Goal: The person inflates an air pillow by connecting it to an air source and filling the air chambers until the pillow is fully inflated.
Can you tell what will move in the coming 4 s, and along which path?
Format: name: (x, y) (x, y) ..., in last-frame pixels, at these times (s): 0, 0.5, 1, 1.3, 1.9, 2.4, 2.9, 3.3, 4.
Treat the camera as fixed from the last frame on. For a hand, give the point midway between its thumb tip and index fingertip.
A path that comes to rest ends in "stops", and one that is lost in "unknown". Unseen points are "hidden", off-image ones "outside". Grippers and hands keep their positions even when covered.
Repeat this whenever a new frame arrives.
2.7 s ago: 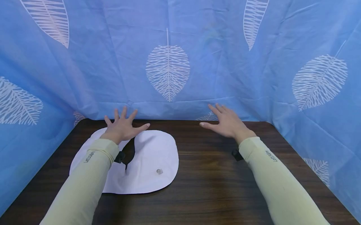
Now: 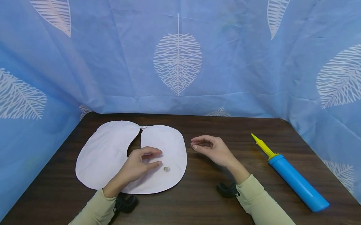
left hand: (166, 159) (168, 165) (170, 166) (170, 171) stops
right hand: (197, 144) (193, 151) (187, 157) (184, 159) (178, 163) (176, 165) (174, 167) (173, 168) (169, 170)

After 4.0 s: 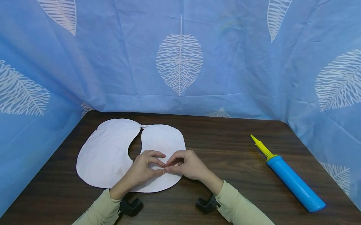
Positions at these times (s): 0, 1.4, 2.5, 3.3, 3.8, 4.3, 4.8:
right hand: (169, 168) (170, 167) (175, 163) (177, 163) (193, 160) (220, 162) (243, 153)

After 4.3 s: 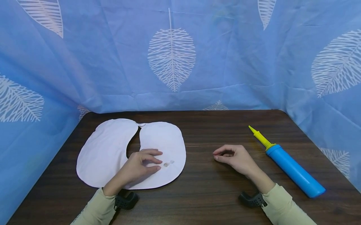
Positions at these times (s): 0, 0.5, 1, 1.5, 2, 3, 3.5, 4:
white inflatable neck pillow: (120, 153) (121, 155) (129, 154) stops
blue and yellow hand pump: (289, 165) (289, 165) (289, 165) (284, 166) (276, 165) (240, 161) (231, 163) (231, 163)
left hand: (165, 167) (171, 166) (180, 159) (185, 157) stops
right hand: (219, 156) (241, 146) (273, 134) (273, 145) (262, 148) (224, 158) (214, 161) (214, 161)

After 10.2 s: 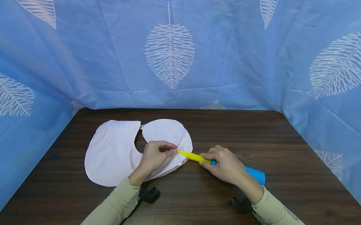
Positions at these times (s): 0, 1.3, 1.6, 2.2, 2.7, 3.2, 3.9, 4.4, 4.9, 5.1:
blue and yellow hand pump: (225, 166) (224, 166) (224, 166) (223, 164) (223, 164) (223, 162) (221, 160) stops
left hand: (180, 150) (178, 152) (178, 152) (178, 152) (178, 152) (178, 153) (178, 152) (180, 155) (181, 159) (181, 159)
right hand: (205, 159) (204, 159) (204, 159) (203, 158) (203, 158) (213, 161) (219, 159) stops

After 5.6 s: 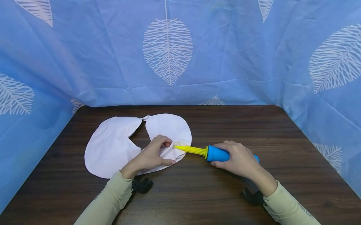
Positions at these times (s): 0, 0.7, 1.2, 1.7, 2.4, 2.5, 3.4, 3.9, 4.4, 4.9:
blue and yellow hand pump: (219, 154) (218, 155) (218, 155) (217, 155) (218, 155) (219, 155) (240, 148) (235, 148) (225, 148) (216, 150)
left hand: (178, 154) (175, 151) (175, 148) (176, 147) (175, 147) (174, 148) (166, 145) (164, 145) (165, 145) (168, 147)
right hand: (216, 155) (216, 155) (215, 155) (215, 154) (216, 155) (218, 156) (256, 149) (249, 149) (239, 149) (229, 150)

